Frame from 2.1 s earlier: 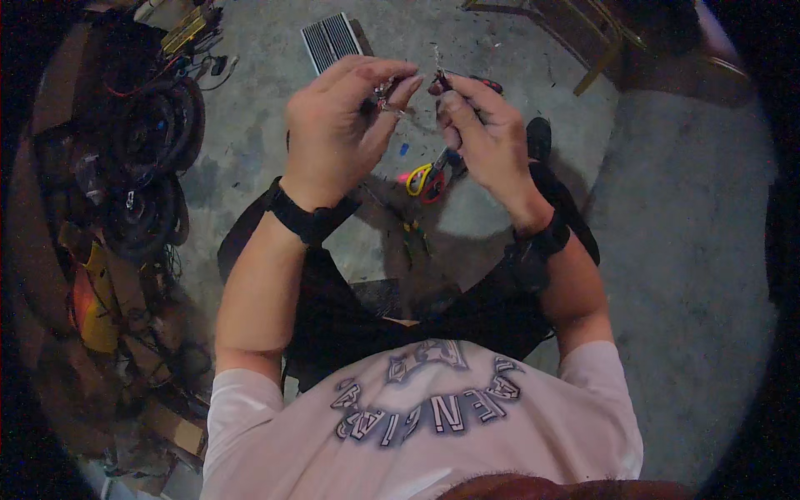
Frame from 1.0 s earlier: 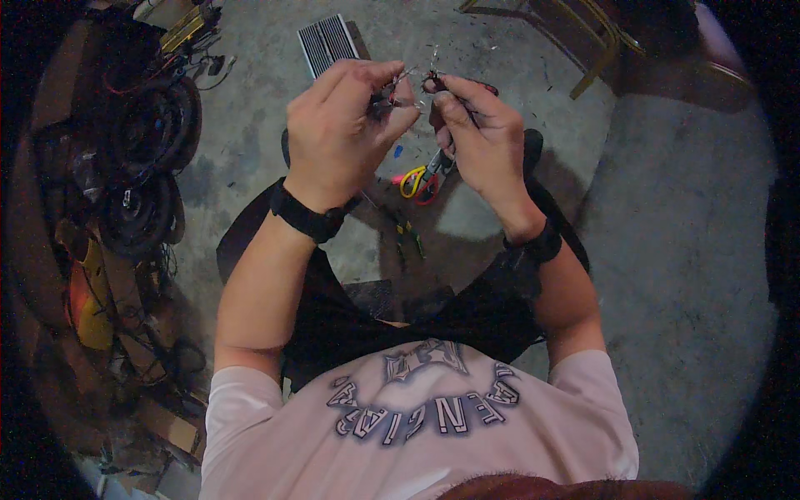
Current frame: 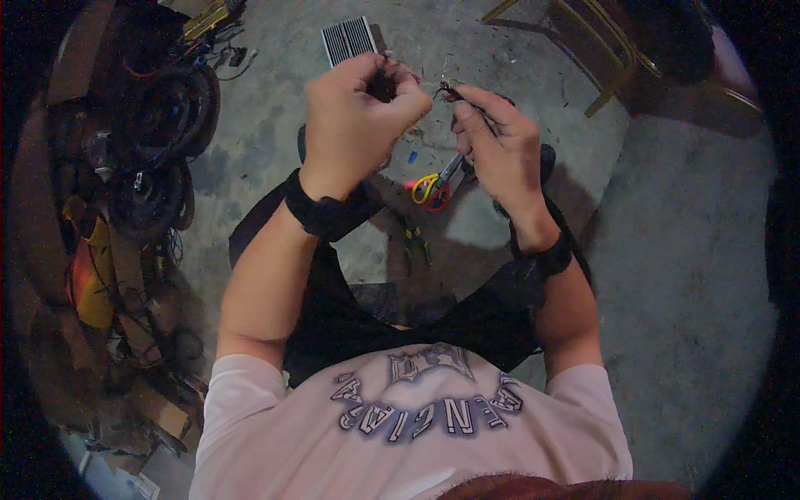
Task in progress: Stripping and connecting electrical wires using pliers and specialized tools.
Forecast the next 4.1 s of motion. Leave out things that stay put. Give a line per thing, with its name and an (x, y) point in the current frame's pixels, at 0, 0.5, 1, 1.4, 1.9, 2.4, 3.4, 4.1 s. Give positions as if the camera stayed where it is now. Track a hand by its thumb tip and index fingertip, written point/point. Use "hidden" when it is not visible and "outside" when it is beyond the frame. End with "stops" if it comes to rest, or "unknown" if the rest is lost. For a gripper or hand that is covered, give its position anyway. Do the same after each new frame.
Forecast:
black cable with stripped wires and blue connector: (476, 112) (485, 110) (487, 111) (487, 114) (484, 114) (504, 110) (474, 130) (468, 130)
black cable with stripped wires: (381, 85) (353, 67) (400, 91) (402, 97) (402, 97) (361, 69) (407, 88) (414, 88)
left hand: (413, 89)/(403, 81) (407, 68)/(400, 69) (424, 91)/(420, 75) (422, 89)/(419, 71) (422, 92)/(413, 78) (415, 70)/(409, 57) (450, 94)/(446, 93) (457, 89)/(453, 91)
right hand: (457, 110)/(454, 93) (466, 105)/(459, 92) (468, 108)/(460, 94) (467, 110)/(462, 95) (466, 111)/(461, 96) (485, 108)/(482, 96) (468, 108)/(459, 84) (467, 109)/(470, 95)

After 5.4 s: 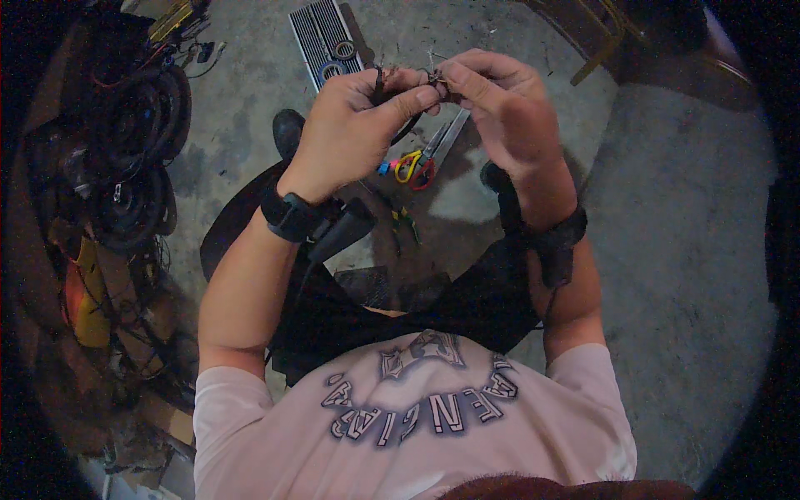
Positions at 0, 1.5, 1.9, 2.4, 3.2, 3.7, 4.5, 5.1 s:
green and yellow pliers: (400, 215) (400, 215) (400, 215) (407, 216) (327, 185) outside (446, 58) (394, 46)
black cable with stripped wires and blue connector: (411, 122) (348, 116) (302, 156) (314, 104) (316, 47) (331, 44) (319, 21) (311, 38)
black cable with stripped wires: (379, 87) hidden hidden (234, 121) (265, 66) (277, 56) (269, 31) (266, 39)
left hand: (429, 96)/(432, 93) (356, 46)/(362, 48) (287, 43)/(292, 50) (310, 94)/(305, 89) (323, 52)/(322, 44) (330, 50)/(335, 42) (314, 32)/(317, 24) (303, 40)/(304, 33)
right hand: (453, 69)/(443, 68) (470, 65)/(465, 64) (447, 148)/(451, 148) (424, 225)/(424, 227) (431, 171)/(423, 147) (529, 76)/(471, 70) (512, 104)/(407, 134) (449, 146)/(418, 138)

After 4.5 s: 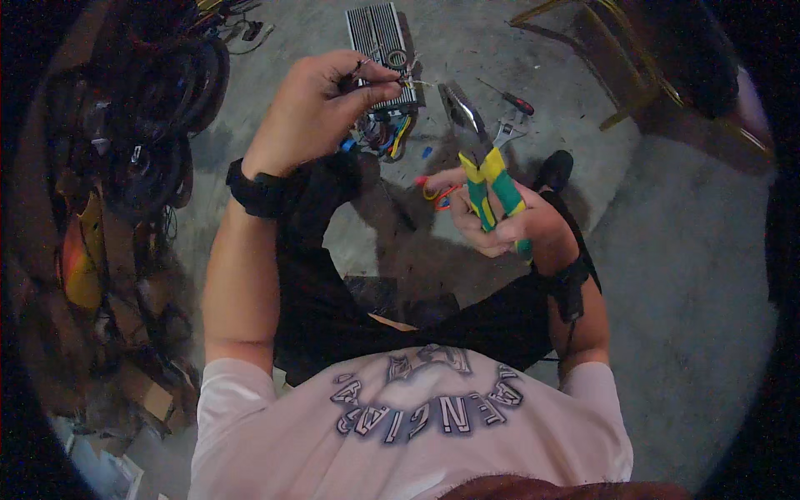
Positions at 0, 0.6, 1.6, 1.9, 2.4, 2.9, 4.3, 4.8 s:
green and yellow pliers: (481, 164) (451, 162) (441, 183) (439, 184) (441, 176) (449, 192) (493, 204) (491, 231)
black cable with stripped wires and blue connector: (390, 84) (381, 96) (374, 121) (375, 127) (376, 130) (386, 134) (418, 140) (426, 137)
black cable with stripped wires: (346, 81) (342, 86) (343, 114) (346, 118) (352, 126) (357, 139) (384, 127) (393, 128)
left hand: (385, 95)/(387, 85) (374, 98)/(375, 89) (363, 127)/(369, 115) (362, 134)/(370, 124) (366, 137)/(374, 123) (381, 142)/(390, 131) (414, 149)/(411, 138) (417, 145)/(421, 131)
right hand: (515, 209)/(439, 193) (467, 204)/(445, 188) (471, 227)/(451, 216) (470, 228)/(446, 215) (477, 223)/(452, 197) (473, 216)/(460, 182) (555, 191)/(550, 159) (552, 235)/(533, 198)

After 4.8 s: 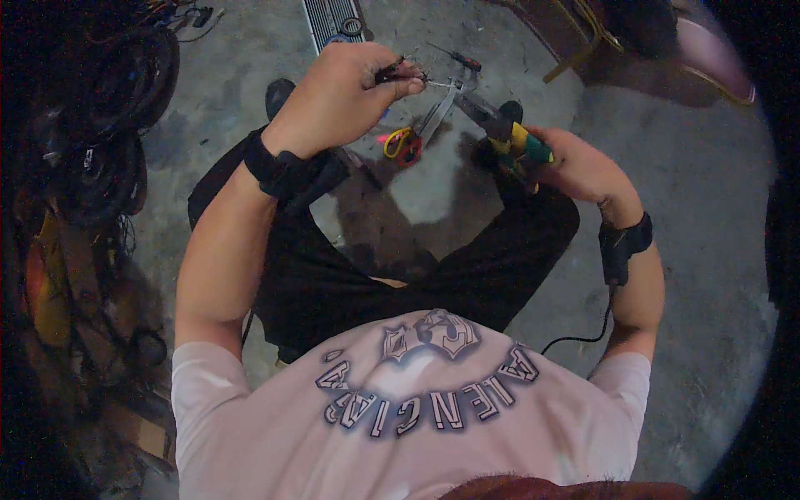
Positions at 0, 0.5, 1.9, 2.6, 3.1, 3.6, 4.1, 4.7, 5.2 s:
green and yellow pliers: (506, 135) (507, 141) (529, 113) (522, 159) (525, 168) (516, 166) (515, 164) (521, 117) (524, 116)
black cable with stripped wires and blue connector: (419, 79) (428, 94) (383, 125) (385, 140) (432, 109) (437, 115) (433, 116) (391, 145) (395, 148)
black cable with stripped wires: (386, 72) (396, 88) (366, 66) (374, 82) (382, 93) (390, 100) (391, 103) (364, 88) (357, 90)
left hand: (412, 85)/(413, 75) (420, 101)/(424, 89) (423, 83)/(424, 90) (424, 105)/(424, 105) (422, 121)/(420, 111) (430, 128)/(425, 122) (425, 128)/(419, 118) (421, 102)/(427, 112) (418, 103)/(432, 116)
right hand: (539, 172)/(515, 142) (537, 176)/(513, 145) (564, 150)/(558, 108) (547, 212)/(515, 176) (546, 216)/(519, 185) (542, 213)/(513, 171) (542, 212)/(518, 180) (579, 133)/(569, 93) (590, 122)/(579, 87)

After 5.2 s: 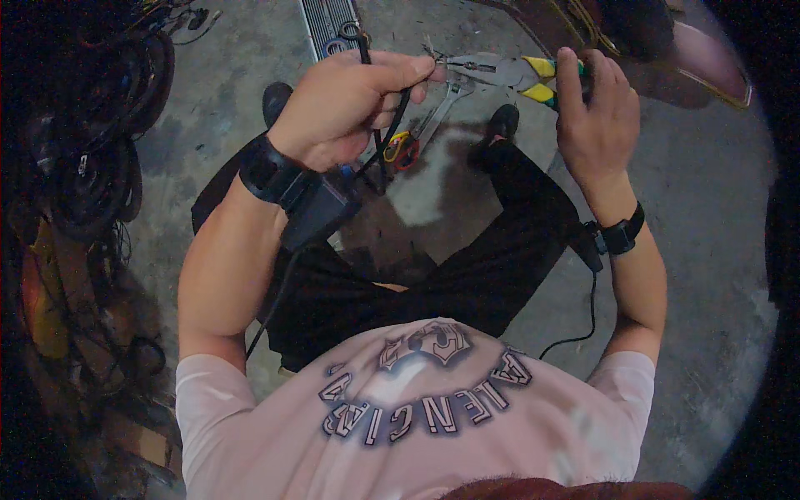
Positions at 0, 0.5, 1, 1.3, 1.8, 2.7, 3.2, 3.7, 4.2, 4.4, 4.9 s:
green and yellow pliers: (519, 75) (509, 61) (506, 60) (507, 66) (515, 76) (410, 184) (385, 199) (399, 197) stops
black cable with stripped wires and blue connector: (401, 109) (394, 97) (391, 94) (390, 97) (381, 92) (420, 82) (410, 79) (429, 75) (452, 61) (483, 54) (495, 57)
black cable with stripped wires: (365, 55) (352, 47) (349, 46) (348, 47) (335, 46) (373, 43) (361, 45) (394, 34) (418, 27) (427, 44) (439, 43)
left hand: (424, 64)/(435, 79) (417, 48)/(428, 62) (412, 44)/(426, 60) (413, 47)/(423, 64) (395, 43)/(413, 58) (437, 41)/(450, 56) (428, 41)/(437, 50) (450, 46)/(452, 57) (473, 34)/(470, 46) (480, 55)/(472, 62) (488, 58)/(480, 59)
right hand: (574, 82)/(563, 51) (561, 74)/(552, 38) (556, 70)/(549, 36) (561, 74)/(554, 44) (562, 91)/(554, 56) (413, 201)/(423, 192) (389, 206)/(393, 204) (531, 48)/(529, 28) (496, 43)/(502, 26) (505, 56)/(508, 48) (511, 69)/(516, 56)

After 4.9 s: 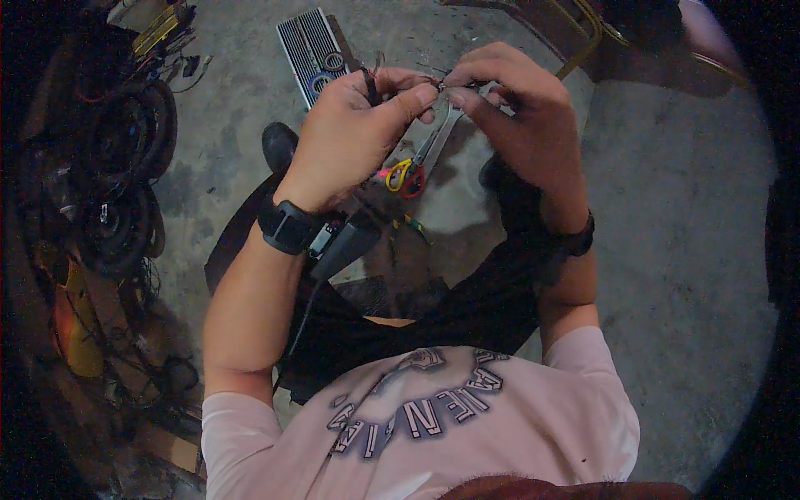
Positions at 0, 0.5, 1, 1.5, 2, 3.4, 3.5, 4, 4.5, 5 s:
black cable with stripped wires and blue connector: (438, 89) (424, 126) (431, 129) (435, 125) (449, 135) (447, 120) (447, 119) (452, 119) (454, 121) (449, 117)
left hand: (428, 92)/(426, 91) (428, 79)/(436, 88) (427, 78)/(439, 95) (433, 79)/(442, 87) (445, 89)/(460, 78) (445, 81)/(456, 58) (446, 81)/(457, 58) (451, 83)/(464, 68) (447, 82)/(464, 76) (440, 73)/(452, 64)
right hand: (456, 101)/(460, 82) (458, 90)/(461, 78) (455, 96)/(464, 85) (470, 95)/(475, 89) (485, 109)/(488, 87) (483, 98)/(491, 91) (483, 97)/(490, 90) (488, 98)/(499, 90) (502, 88)/(501, 82) (469, 96)/(472, 74)

